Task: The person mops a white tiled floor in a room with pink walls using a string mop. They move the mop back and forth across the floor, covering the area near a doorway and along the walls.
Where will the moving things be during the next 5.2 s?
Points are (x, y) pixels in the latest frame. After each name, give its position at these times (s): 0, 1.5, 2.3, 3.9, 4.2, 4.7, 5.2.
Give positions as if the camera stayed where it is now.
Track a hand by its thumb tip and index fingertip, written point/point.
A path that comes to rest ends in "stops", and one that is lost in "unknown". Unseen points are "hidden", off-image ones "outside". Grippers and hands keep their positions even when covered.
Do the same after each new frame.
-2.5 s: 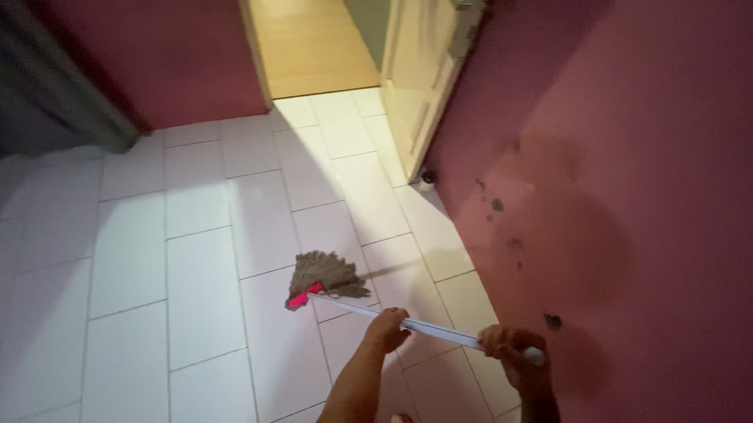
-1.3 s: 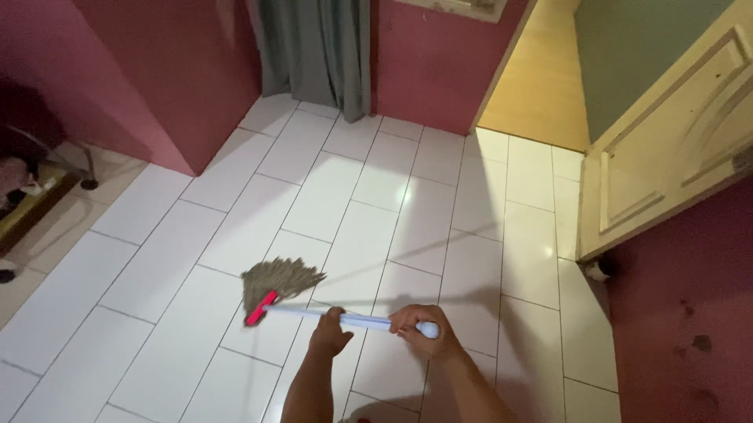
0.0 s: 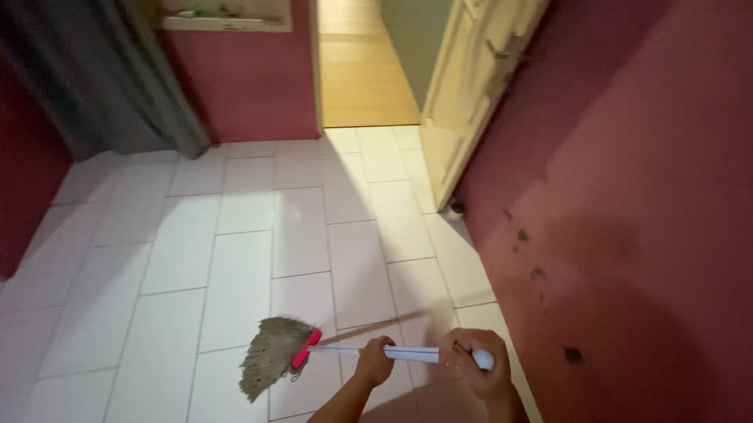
string mop with pale blue handle and red clamp: (341, 350) (505, 333) (522, 350) (543, 420) (493, 404) (480, 369) (453, 356)
left hand: (386, 356)/(394, 347) (525, 390)/(522, 356) (559, 403)/(562, 382) outside outside (510, 411)/(509, 411) (492, 393)/(491, 391)
right hand: (451, 342)/(458, 368) outside (626, 406)/(616, 418) outside outside outside unknown

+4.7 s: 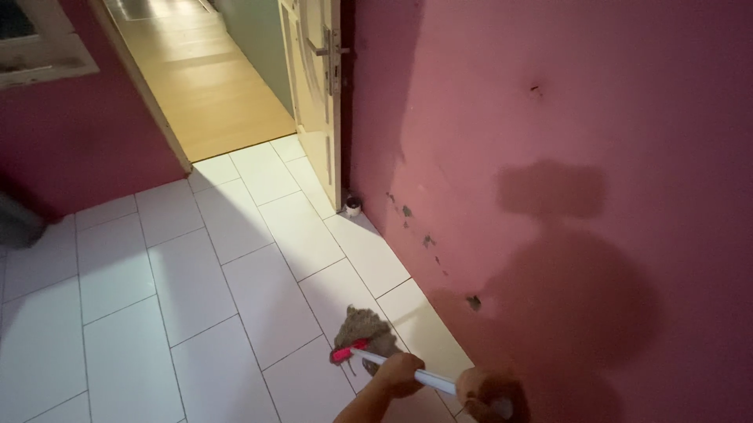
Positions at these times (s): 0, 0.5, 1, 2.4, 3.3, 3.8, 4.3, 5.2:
string mop with pale blue handle and red clamp: (374, 357) (359, 352) (322, 351) outside outside (166, 379) (205, 373) outside
left hand: (419, 381)/(419, 381) (402, 371)/(401, 369) (373, 363)/(371, 365) outside outside/(181, 412) (246, 369)/(251, 345) (292, 371)/(290, 367) (157, 410)/(157, 412)

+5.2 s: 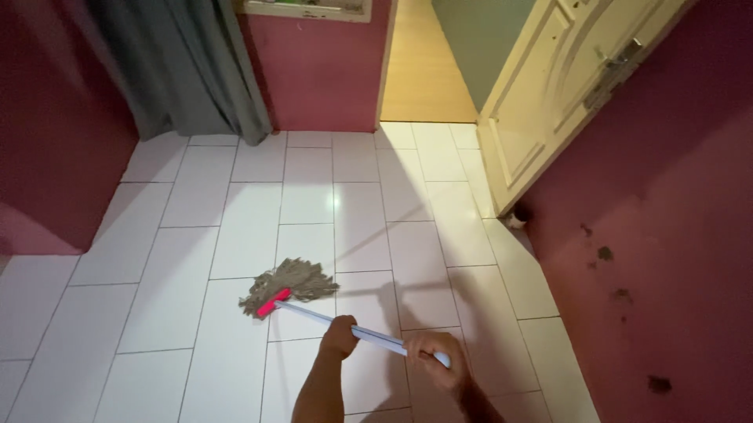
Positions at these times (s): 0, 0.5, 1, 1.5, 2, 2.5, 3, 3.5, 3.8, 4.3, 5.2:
string mop with pale blue handle and red clamp: (311, 315) (230, 380) (277, 409) (378, 393) (496, 392) outside outside (460, 395) (384, 378) (249, 395) outside
left hand: (357, 330)/(355, 331) (288, 371)/(292, 371) (333, 384)/(330, 372) (407, 380)/(405, 362) (483, 395)/(496, 376) outside outside (492, 421)/(495, 409) (422, 401)/(425, 385) (312, 406)/(309, 386) outside
right hand: (416, 354)/(423, 365) (346, 366)/(356, 376) (417, 372)/(425, 391) (524, 411)/outside outside outside outside outside outside outside outside

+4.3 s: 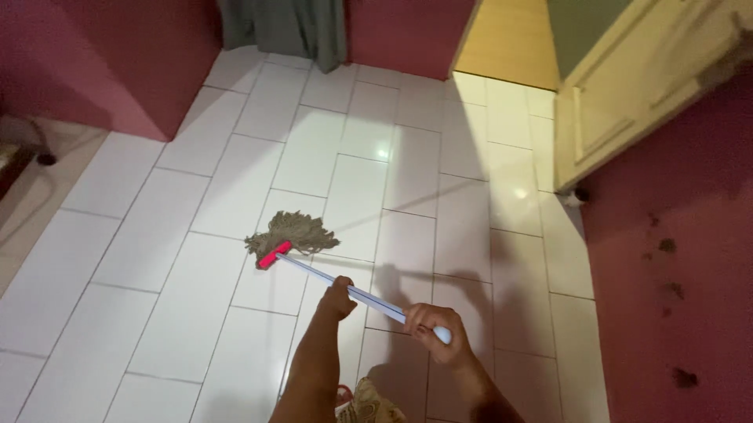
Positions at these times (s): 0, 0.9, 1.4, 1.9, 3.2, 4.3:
string mop with pale blue handle and red clamp: (312, 270) (255, 315) (343, 325) (448, 350) (391, 359) (219, 399)
left hand: (353, 303)/(352, 287) (321, 324)/(316, 311) (395, 331)/(390, 324) (479, 355)/(477, 351) (431, 352)/(423, 345) (283, 372)/(277, 363)
right hand: (415, 328)/(421, 340) (373, 321)/(383, 339) (496, 369)/(500, 391) outside outside outside

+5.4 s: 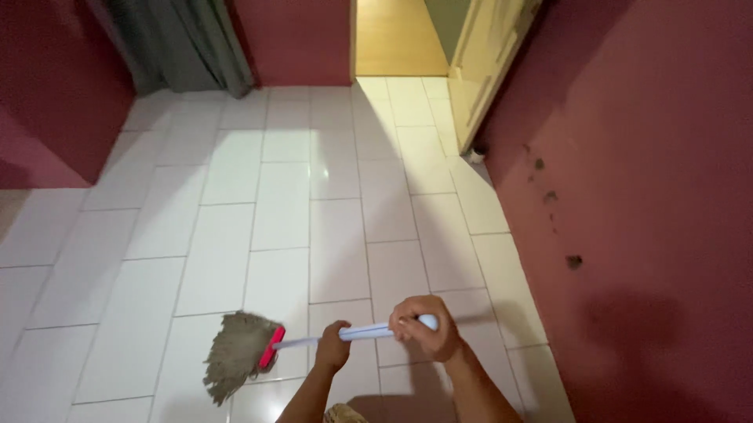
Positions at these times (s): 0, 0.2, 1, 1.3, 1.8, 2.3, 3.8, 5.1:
string mop with pale blue handle and red clamp: (302, 342) (344, 330) (483, 308) (489, 291) (509, 267) (550, 302) (539, 354) (326, 291)
left hand: (347, 336)/(350, 326) (379, 334)/(388, 325) (473, 352)/(498, 349) (480, 342)/(487, 322) (508, 346)/(516, 316) (553, 393)/(558, 353) outside/(561, 413) (385, 304)/(380, 304)
right hand: (395, 319)/(406, 339) (457, 325)/(467, 349) (587, 412)/outside (547, 382)/(545, 394) (531, 332)/(532, 342) (608, 388)/(604, 401) outside (436, 282)/(432, 290)

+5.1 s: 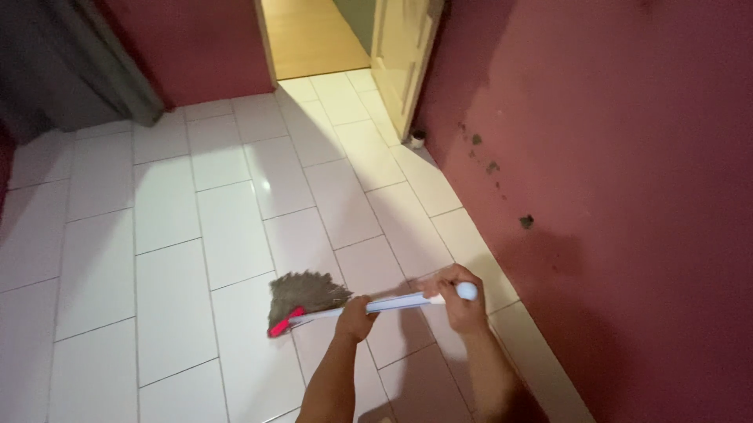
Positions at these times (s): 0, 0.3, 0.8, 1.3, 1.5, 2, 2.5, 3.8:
string mop with pale blue handle and red clamp: (322, 315) (247, 353) outside outside outside (266, 364) (346, 340) outside
left hand: (377, 309)/(372, 309) (314, 326)/(309, 324) (230, 382)/(219, 374) (242, 401)/(229, 409) (263, 392)/(256, 383) (318, 358)/(319, 332) (404, 337)/(399, 338) (196, 403)/(190, 400)
right hand: (438, 280)/(437, 289) (361, 276)/(366, 276) (231, 345)/(241, 354) (239, 366)/(247, 371) (272, 352)/(285, 362) (372, 342)/(370, 356) (478, 336)/(479, 353) (158, 420)/(180, 422)

